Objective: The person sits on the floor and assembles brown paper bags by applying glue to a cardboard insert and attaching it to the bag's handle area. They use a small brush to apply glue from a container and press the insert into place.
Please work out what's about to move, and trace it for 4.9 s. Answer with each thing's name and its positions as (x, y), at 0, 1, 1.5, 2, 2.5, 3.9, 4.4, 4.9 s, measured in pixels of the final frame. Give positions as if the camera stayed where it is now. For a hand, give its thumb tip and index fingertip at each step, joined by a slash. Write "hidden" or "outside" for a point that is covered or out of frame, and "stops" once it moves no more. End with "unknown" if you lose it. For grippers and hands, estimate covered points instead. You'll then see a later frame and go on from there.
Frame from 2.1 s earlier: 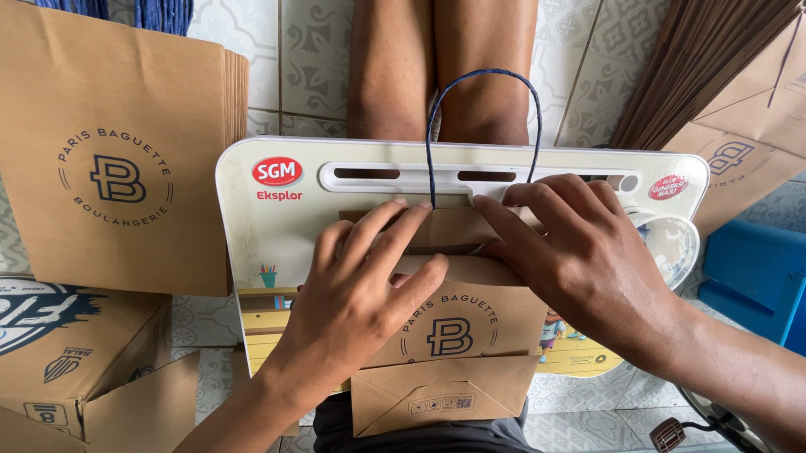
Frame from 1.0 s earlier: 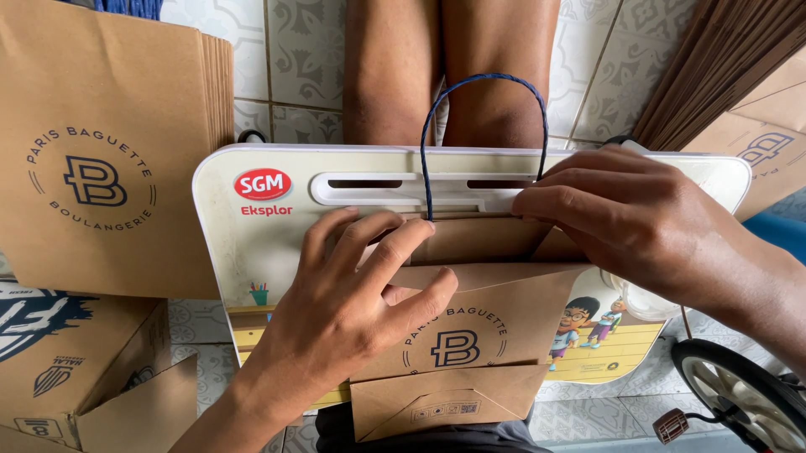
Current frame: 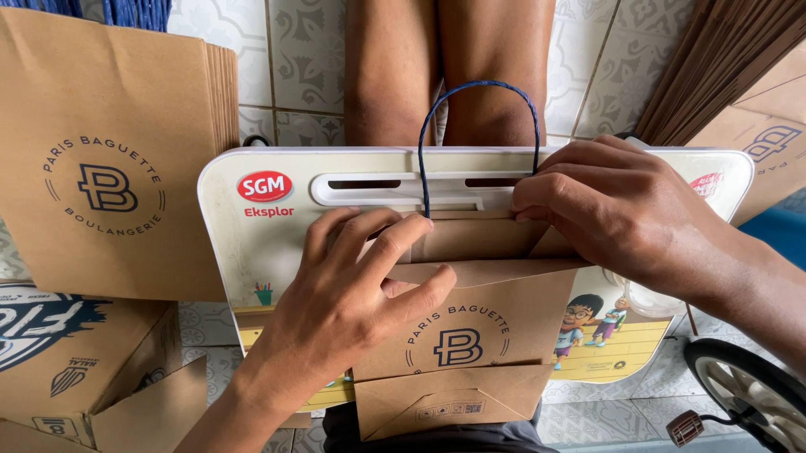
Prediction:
brown paper bag with blue handle: (456, 327) (474, 376) (471, 381) (472, 383) (471, 379) (477, 370) (476, 353) (480, 360)
left hand: (386, 246)/(442, 268) (408, 274)/(450, 293) (403, 274)/(449, 295) (401, 278)/(448, 295) (403, 274)/(448, 293) (421, 276)/(445, 293) (434, 279)/(448, 287) (436, 284)/(449, 293)
right hand: (537, 194)/(517, 203) (534, 227)/(527, 230) (525, 231)/(520, 233) (527, 231)/(520, 230) (528, 228)/(522, 229) (565, 270)/(581, 254) (516, 294)/(514, 291) (507, 281)/(551, 238)

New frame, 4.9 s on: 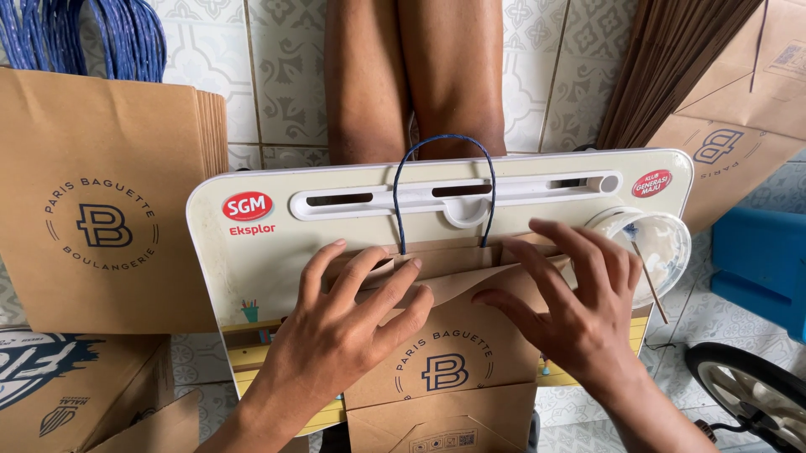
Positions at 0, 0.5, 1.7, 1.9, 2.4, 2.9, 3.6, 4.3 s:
left hand: (406, 290)/(417, 297) (406, 287)/(417, 292) (408, 314)/(434, 274) (419, 318)/(431, 268) (408, 312)/(394, 257) (422, 329)/(416, 331) (661, 436)/(659, 434) outside/(657, 441)
right hand: (476, 287)/(510, 242) (477, 269)/(496, 246) (445, 312)/(448, 279) (423, 319)/(436, 269) (450, 312)/(493, 255) (522, 391)/(529, 384) (621, 333)/(651, 325) (650, 353)/(676, 331)

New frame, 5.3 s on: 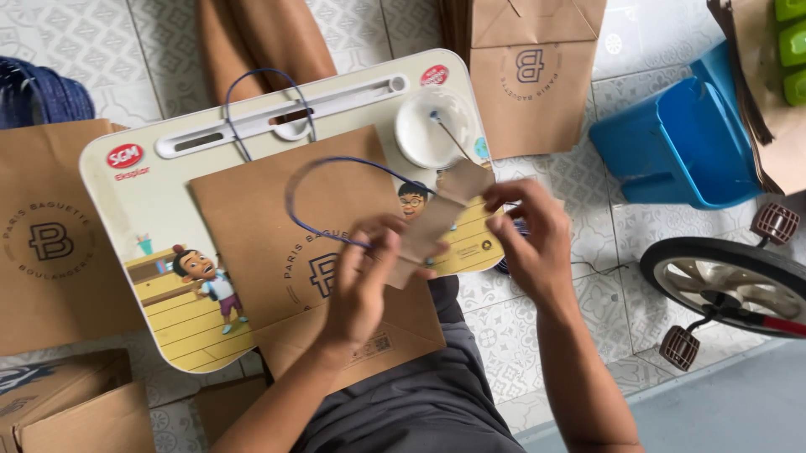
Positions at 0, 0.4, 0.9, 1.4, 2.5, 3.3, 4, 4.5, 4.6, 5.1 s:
cardboard insert with blue cord handle: (436, 219) (341, 155) (341, 195) (345, 240) (341, 250) (344, 249) (342, 250) stops
small glue brush: (451, 137) (461, 136) (476, 141) (388, 262) (395, 250) (389, 259) (387, 256) (379, 268) (396, 242) (365, 283)
left hand: (389, 232)/(406, 223) (298, 159)/(326, 138) (288, 195)/(331, 172) (303, 242)/(330, 202) (300, 253)/(322, 200) (298, 255)/(321, 204) (297, 253)/(322, 203) (291, 256)/(317, 205) stops
right hand: (481, 214)/(484, 194) (478, 149)/(474, 146) (506, 159)/(506, 155) (415, 275)/(410, 271) (422, 272)/(411, 274) (411, 273)/(401, 275) (409, 278)/(401, 277) (406, 285)/(395, 289) (424, 264)/(413, 265) (395, 298)/(384, 302)

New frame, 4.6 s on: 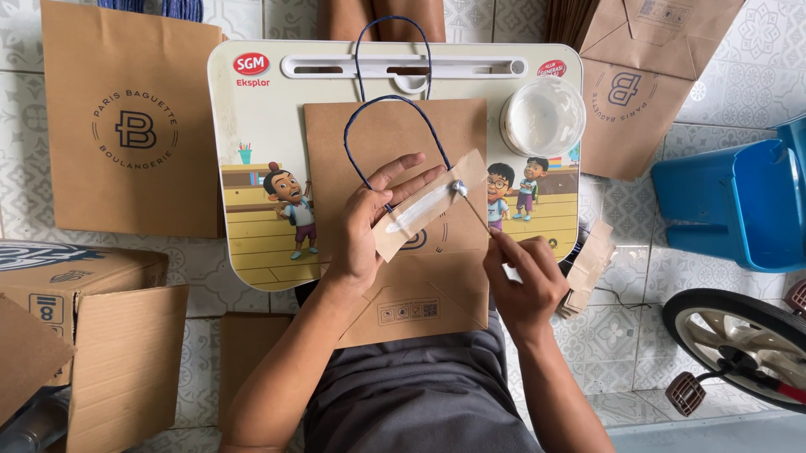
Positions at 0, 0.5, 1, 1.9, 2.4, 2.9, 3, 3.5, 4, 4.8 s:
cardboard insert with blue cord handle: (429, 204) (429, 205) (428, 202) (400, 191) (416, 180) (418, 182) (419, 184) (424, 187) (426, 190) (425, 199)
small glue brush: (476, 213) (435, 245) (464, 221) (482, 186) (486, 180) (432, 209) (417, 229) (424, 237) (444, 216) (463, 210)
left hand: (389, 196)/(422, 155) (387, 196)/(418, 155) (383, 195)/(419, 154) (358, 180)/(388, 139) (373, 170)/(401, 130) (371, 175)/(397, 131) (372, 174)/(400, 132) (377, 179)/(407, 136) (379, 181)/(409, 138) (379, 190)/(415, 147)
right hand: (501, 239)/(495, 237) (463, 265)/(456, 265) (488, 244)/(481, 241) (510, 210)/(502, 202) (502, 204)/(492, 200) (458, 234)/(456, 230) (441, 252)/(437, 245) (453, 256)/(445, 259) (468, 242)/(462, 243) (489, 231)/(482, 237)

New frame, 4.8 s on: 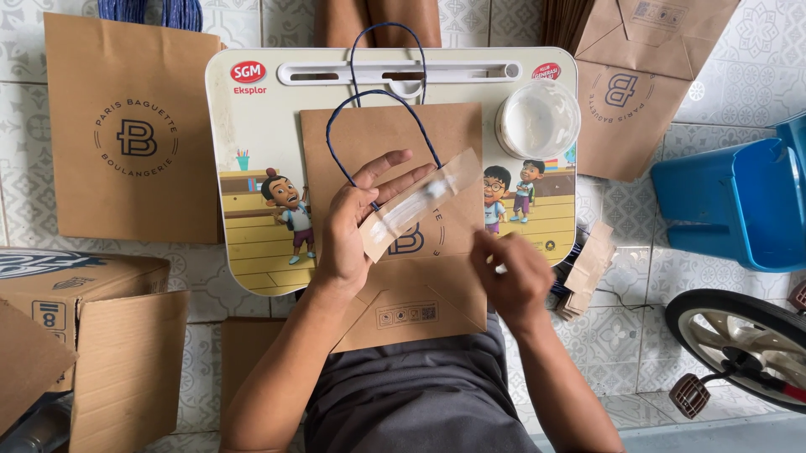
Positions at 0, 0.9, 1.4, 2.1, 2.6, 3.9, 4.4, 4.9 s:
cardboard insert with blue cord handle: (419, 204) (417, 203) (425, 204) (419, 178) (431, 131) (429, 87) (435, 90) (438, 95)
small glue brush: (458, 214) (468, 214) (428, 250) (507, 223) (573, 133) (495, 108) (467, 130) (478, 136)
left hand: (374, 196)/(409, 152) (370, 194)/(406, 150) (376, 194)/(410, 150) (366, 167)/(400, 122) (379, 114)/(416, 76) (383, 73)/(419, 43) (387, 73)/(428, 48) (391, 77)/(431, 51)
right hand: (485, 235)/(478, 240) (494, 235)/(487, 240) (454, 266)/(450, 267) (522, 236)/(517, 233) (603, 158)/(602, 150) (525, 137)/(524, 143) (496, 158)/(499, 159) (503, 170)/(504, 169)

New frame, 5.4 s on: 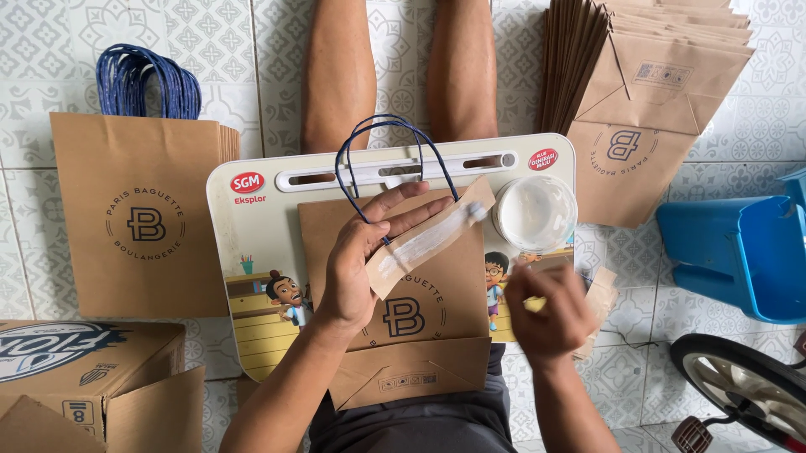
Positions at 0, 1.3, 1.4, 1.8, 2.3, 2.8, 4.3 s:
brown paper bag with blue handle: (398, 299) (398, 299) (398, 299) (398, 299) (398, 299) (398, 299) (367, 280)
cardboard insert with blue cord handle: (429, 235) (410, 229) (411, 221) (387, 201) (421, 256) (467, 317) (607, 313)
small glue brush: (499, 238) (582, 228) (568, 219) (556, 218) stops
left hand: (386, 224)/(425, 188) (358, 223)/(391, 188) (350, 215)/(387, 184) (321, 200)/(356, 166) (350, 255)/(401, 228) (359, 315)/(394, 263) (423, 284)/(435, 266)
right hand: (522, 260)/(522, 276) (612, 254)/(610, 252) (598, 241)/(595, 238) (579, 245)/(591, 239) (426, 316)/(417, 278) (474, 372)/(437, 319) (615, 365)/(583, 285)

